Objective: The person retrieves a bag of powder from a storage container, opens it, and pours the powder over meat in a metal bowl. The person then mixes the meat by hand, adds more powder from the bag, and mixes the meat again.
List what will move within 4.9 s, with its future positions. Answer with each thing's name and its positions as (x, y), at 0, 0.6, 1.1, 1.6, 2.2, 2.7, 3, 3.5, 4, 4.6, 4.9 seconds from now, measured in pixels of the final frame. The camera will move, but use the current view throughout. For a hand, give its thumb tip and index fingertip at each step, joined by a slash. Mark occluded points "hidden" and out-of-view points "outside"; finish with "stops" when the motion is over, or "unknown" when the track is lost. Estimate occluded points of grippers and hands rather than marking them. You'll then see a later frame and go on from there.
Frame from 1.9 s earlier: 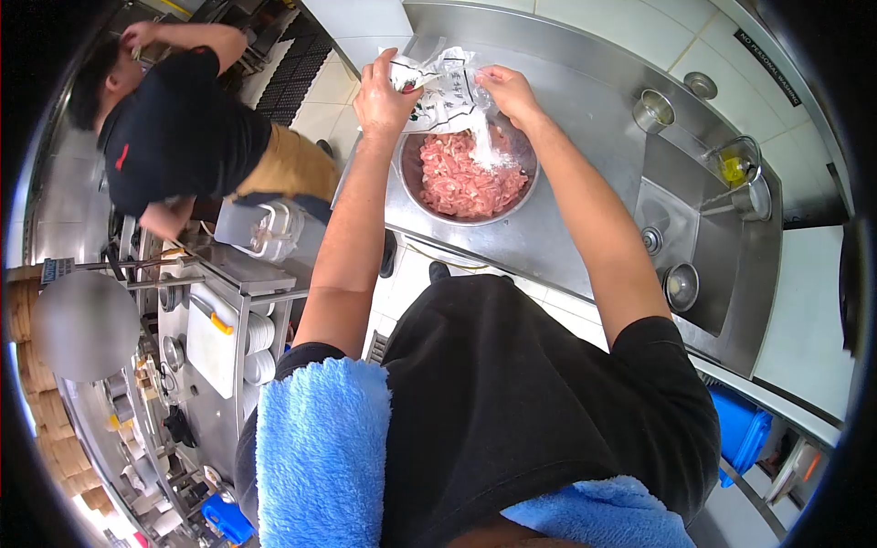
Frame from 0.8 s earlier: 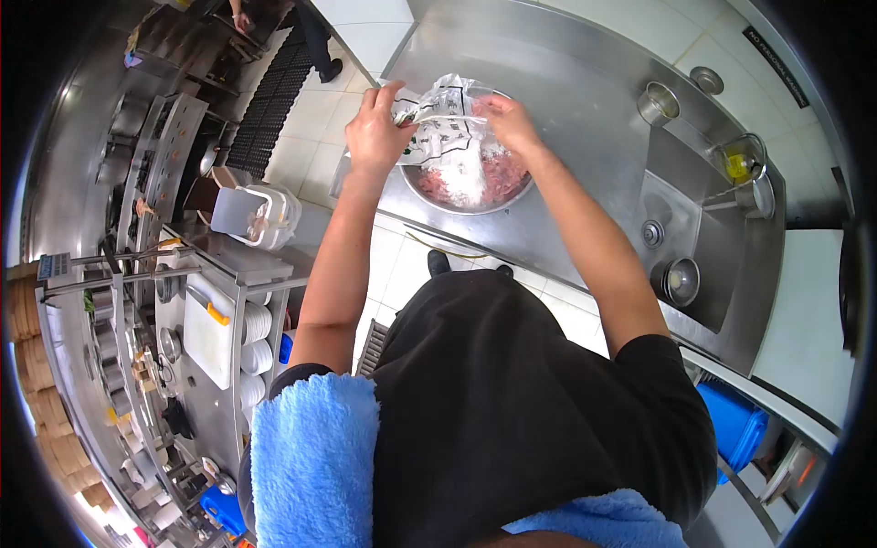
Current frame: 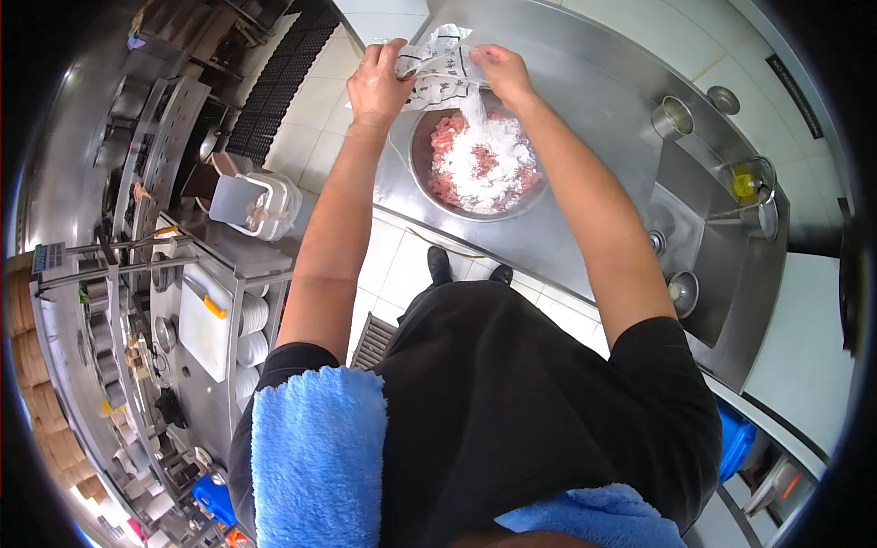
white printed plastic bag of powder: (438, 73) (435, 105) (421, 97) (442, 90) (548, 23) (578, 45) (572, 55) stops
pile of raw pink meat: (481, 163) (481, 163) (481, 163) (481, 163) (481, 163) (481, 163) (483, 157) (480, 146) (484, 131) (486, 153) (486, 158)
left hand: (411, 75)/(403, 44) (402, 114)/(392, 80) (385, 114)/(358, 118) (403, 127)/(386, 124) (354, 224)/(344, 222) (366, 227)/(348, 218) (488, 184)/(464, 125) (481, 186)/(452, 129) (464, 173)/(441, 132) (474, 159)/(434, 133) (470, 129)/(446, 135)
right hand: (471, 55)/(469, 54) (467, 82)/(464, 81) (423, 57)/(423, 50) (418, 47)/(416, 39) outside (589, 1)/outside (503, 137)/(522, 127) (475, 143)/(490, 134) (486, 183)/(485, 153) (497, 159)/(515, 139) (475, 141)/(489, 138)

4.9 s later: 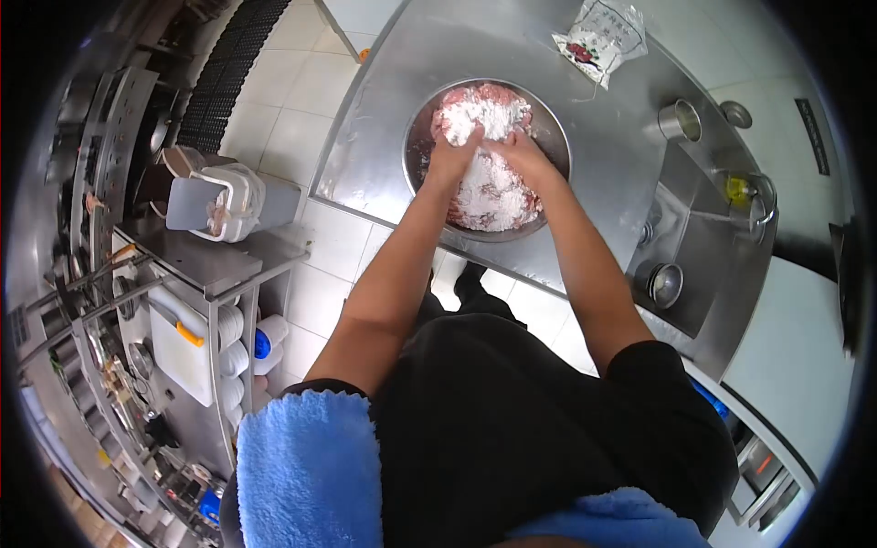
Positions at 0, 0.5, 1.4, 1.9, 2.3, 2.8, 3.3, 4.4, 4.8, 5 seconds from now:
pile of raw pink meat: (486, 155) (490, 156) (487, 161) (487, 168) (479, 162) (484, 166) (478, 162) (478, 170) (482, 178) (478, 170)
left hand: (481, 131)/(445, 131) (494, 181)/(477, 161) (490, 182)/(459, 116) (479, 163)/(468, 143) (494, 152)/(484, 158) (466, 155)/(456, 165) (490, 164)/(485, 172) (466, 129)/(473, 138) (480, 177)/(476, 176) (485, 162)/(486, 167)
right hand: (485, 144)/(496, 138) (477, 218)/(480, 177) (497, 145)/(490, 111) (502, 174)/(518, 148) (490, 170)/(493, 169) (506, 179)/(516, 167) (488, 173)/(490, 157) (484, 132)/(484, 130) (489, 194)/(509, 175) (475, 185)/(482, 173)

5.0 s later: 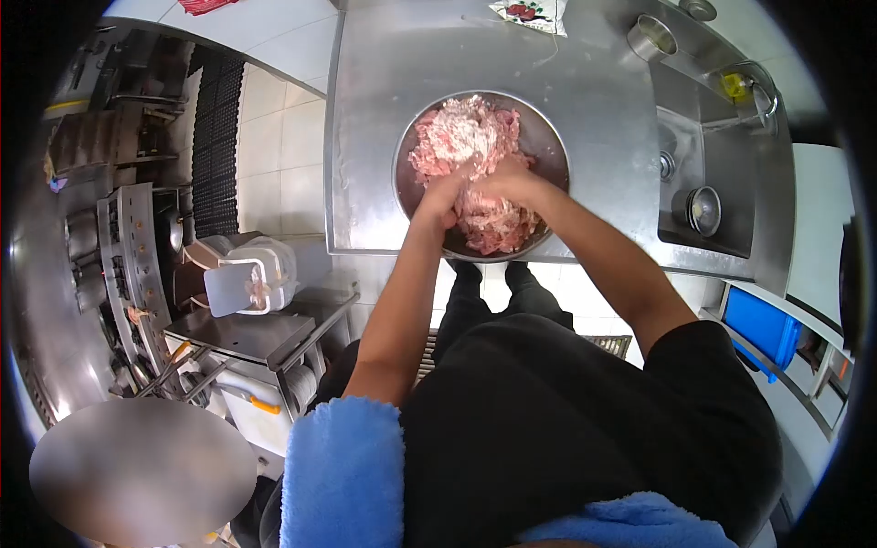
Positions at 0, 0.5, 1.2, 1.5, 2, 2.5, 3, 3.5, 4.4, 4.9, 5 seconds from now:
pile of raw pink meat: (476, 167) (483, 177) (483, 176) (495, 182) (485, 170) (485, 169) (496, 176) (512, 185) (501, 173) stops
large metal mixing bowl: (481, 175) (483, 180) (487, 182) (492, 181) (489, 178) (491, 179) (495, 176) (505, 177) (507, 183) (493, 180) (498, 183)
left hand: (472, 163)/(478, 165) (459, 180)/(460, 184) (445, 141)/(454, 153) (470, 190)/(467, 186) (484, 174)/(489, 189) (488, 193)/(462, 182) (473, 145)/(460, 155) (496, 189)/(488, 185) (507, 180)/(487, 169) (478, 126)/(468, 126) (483, 134)/(472, 137)
right hand: (473, 188)/(477, 171) (507, 180)/(502, 162) (469, 150)/(463, 150) (525, 189)/(517, 179) (492, 166)/(487, 153) (525, 168)/(507, 139) (480, 152)/(469, 148) (528, 195)/(527, 171) (521, 176)/(520, 161) (492, 152)/(494, 145) (506, 170)/(512, 164)

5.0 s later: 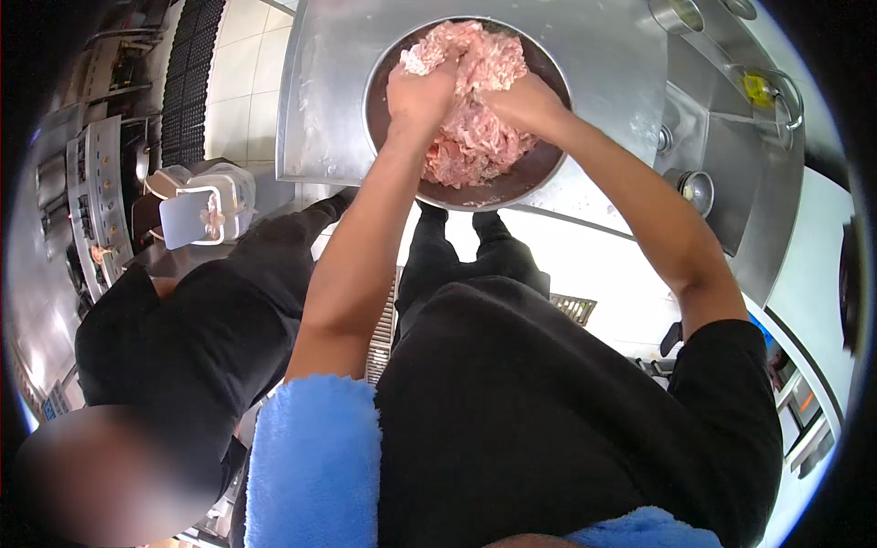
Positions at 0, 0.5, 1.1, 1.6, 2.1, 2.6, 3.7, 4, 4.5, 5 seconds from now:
pile of raw pink meat: (471, 101) (464, 105) (461, 103) (459, 105) (472, 105) (457, 87) (457, 82) (457, 83) (469, 91) (472, 81)
large metal mixing bowl: (467, 114) (467, 114) (461, 111) (464, 106) (472, 109) (465, 96) (462, 88) (459, 84) (465, 83) (473, 78)
left hand: (456, 56)/(444, 60) (471, 112)/(469, 115) (449, 114)/(435, 105) (439, 87)/(452, 93) (436, 82)/(438, 77) (470, 90)/(480, 102) (449, 72)/(426, 98) (450, 88)/(410, 102) (451, 39)/(438, 55) (459, 82)/(446, 71)
right hand: (479, 100)/(488, 96) (474, 132)/(472, 109) (518, 135)/(512, 120) (460, 90)/(444, 70) (456, 80)/(458, 65) (465, 95)/(462, 92) (471, 120)/(475, 110) (482, 116)/(475, 102) (438, 53)/(436, 35) (491, 103)/(502, 64)

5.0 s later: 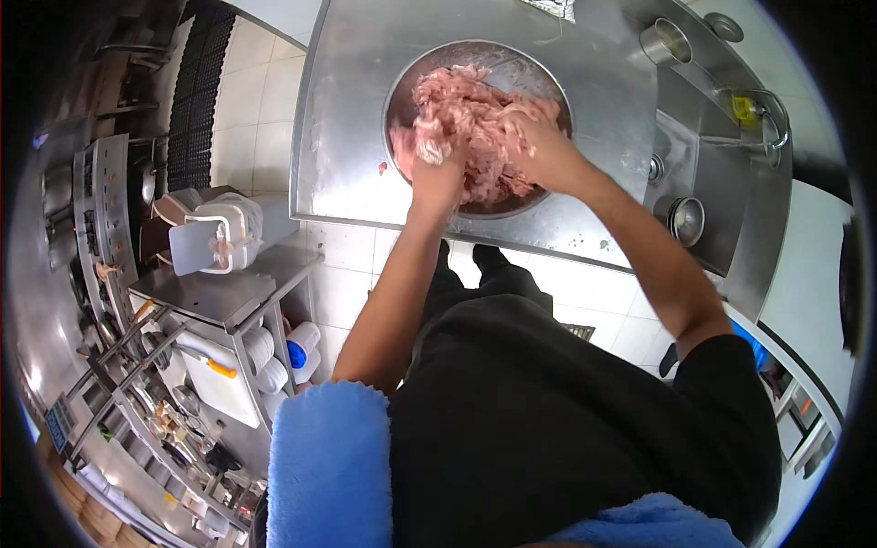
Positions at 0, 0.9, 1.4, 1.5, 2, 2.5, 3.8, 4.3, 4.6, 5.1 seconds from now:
pile of raw pink meat: (477, 133) (471, 127) (462, 134) (462, 134) (460, 131) (452, 130) (449, 130) (464, 137) (465, 143) (462, 134)
large metal mixing bowl: (478, 130) (474, 130) (467, 136) (465, 135) (467, 138) (457, 136) (457, 128) (468, 137) stops
left hand: (465, 135)/(453, 122) (465, 143)/(456, 139) (475, 135)/(458, 138) (465, 124)/(450, 122) (478, 162)/(472, 179) (445, 134)/(425, 126) (433, 109)/(435, 128) (440, 106)/(436, 95) (462, 150)/(466, 156) (457, 130)/(452, 121)
right hand: (495, 155)/(504, 116) (493, 153)/(498, 130) (473, 135)/(467, 121) (467, 125)/(464, 116) (473, 169)/(483, 161) (476, 146)/(479, 132) (430, 116)/(413, 103) (461, 132)/(454, 111) (496, 150)/(490, 139) (467, 139)/(464, 121)

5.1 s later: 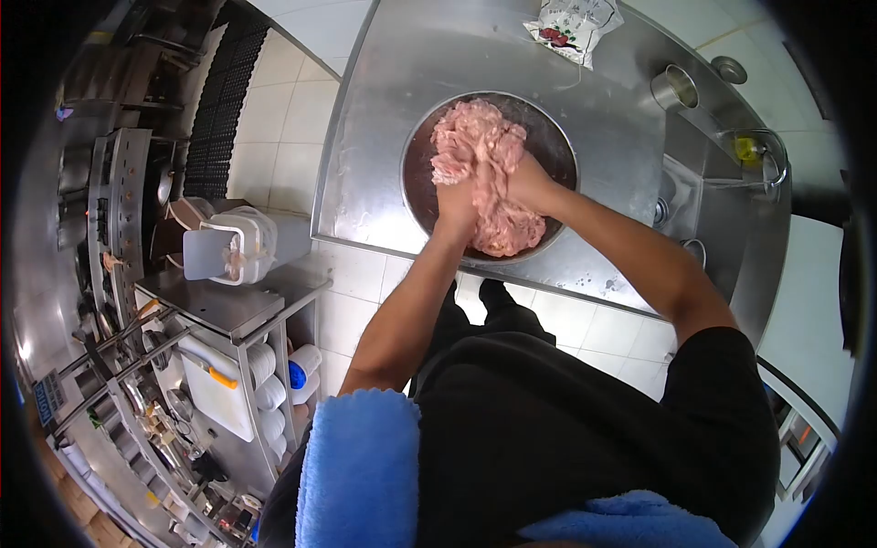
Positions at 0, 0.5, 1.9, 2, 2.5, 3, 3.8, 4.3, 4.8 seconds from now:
pile of raw pink meat: (486, 173) (477, 176) (505, 187) (505, 184) (510, 187) (499, 184) (489, 177) (498, 191) (515, 191)
large metal mixing bowl: (491, 178) (488, 172) (512, 191) (510, 190) (513, 192) (505, 190) (504, 190) (509, 195) (510, 195)
left hand: (483, 169)/(478, 160) (474, 156)/(479, 169) (514, 209)/(478, 191) (525, 194)/(497, 192) (501, 183)/(486, 178) (506, 198)/(500, 210) (500, 205)/(491, 206) (472, 160)/(494, 164) (505, 199)/(489, 188)
right hand: (490, 178)/(488, 161) (463, 154)/(445, 141) (525, 205)/(528, 182) (510, 207)/(513, 192) (524, 215)/(529, 196) (509, 200)/(505, 204) (523, 171)/(516, 155) (487, 169)/(476, 166) (539, 193)/(539, 168)

